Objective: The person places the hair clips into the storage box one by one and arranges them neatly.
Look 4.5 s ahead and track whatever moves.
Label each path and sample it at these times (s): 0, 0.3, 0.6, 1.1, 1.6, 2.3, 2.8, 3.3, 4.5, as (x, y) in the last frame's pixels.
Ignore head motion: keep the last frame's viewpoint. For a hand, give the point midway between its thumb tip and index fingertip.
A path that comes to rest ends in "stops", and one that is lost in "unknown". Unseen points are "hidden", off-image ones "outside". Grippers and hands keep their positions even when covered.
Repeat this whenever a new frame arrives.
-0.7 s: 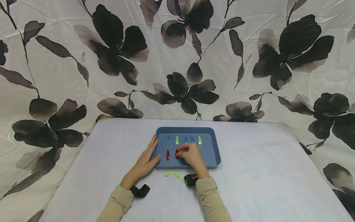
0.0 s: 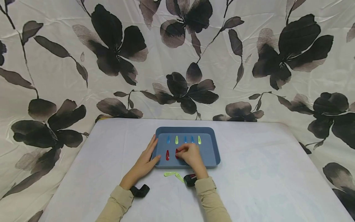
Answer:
right hand: (172, 152) (171, 151) (171, 151) (171, 152) (171, 153) (173, 148) (178, 150) (185, 163) (190, 183)

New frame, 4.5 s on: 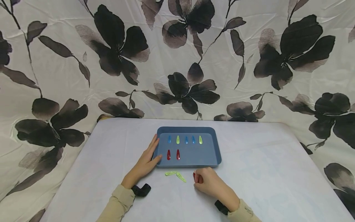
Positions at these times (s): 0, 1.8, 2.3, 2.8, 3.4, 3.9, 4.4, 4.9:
red hair clip: (195, 176) hidden hidden (184, 168) (185, 144) (188, 141) (188, 150) (188, 153)
right hand: (191, 182) (189, 190) (188, 189) (181, 170) (181, 146) (184, 142) (183, 150) (184, 152)

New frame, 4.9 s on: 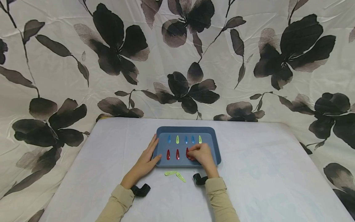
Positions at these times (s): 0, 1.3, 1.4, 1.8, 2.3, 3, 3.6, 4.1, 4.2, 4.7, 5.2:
right hand: (183, 152) (182, 153) (182, 153) (183, 152) (182, 151) (175, 170) (173, 178) (172, 184) (171, 185) (176, 190) (172, 182)

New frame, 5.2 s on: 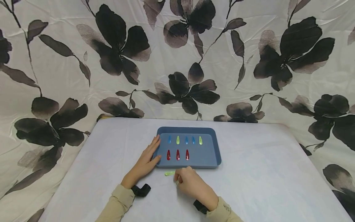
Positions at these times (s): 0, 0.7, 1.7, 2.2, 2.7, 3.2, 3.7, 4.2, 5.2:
lime green hair clip: hidden (181, 156) (196, 149) (196, 153) stops
right hand: (173, 182) (174, 153) (191, 146) (190, 151) (190, 152) (189, 153) (189, 153) (189, 148) (166, 166)

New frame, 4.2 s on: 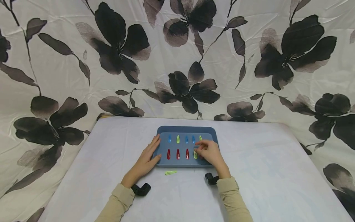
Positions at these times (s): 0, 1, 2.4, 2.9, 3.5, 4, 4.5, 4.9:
lime green hair clip: (171, 173) (171, 173) (175, 182) hidden hidden (178, 157) (191, 144) (201, 140)
right hand: (189, 147) (166, 165) (168, 184) (173, 183) (169, 172) (173, 159) (184, 144) (195, 139)

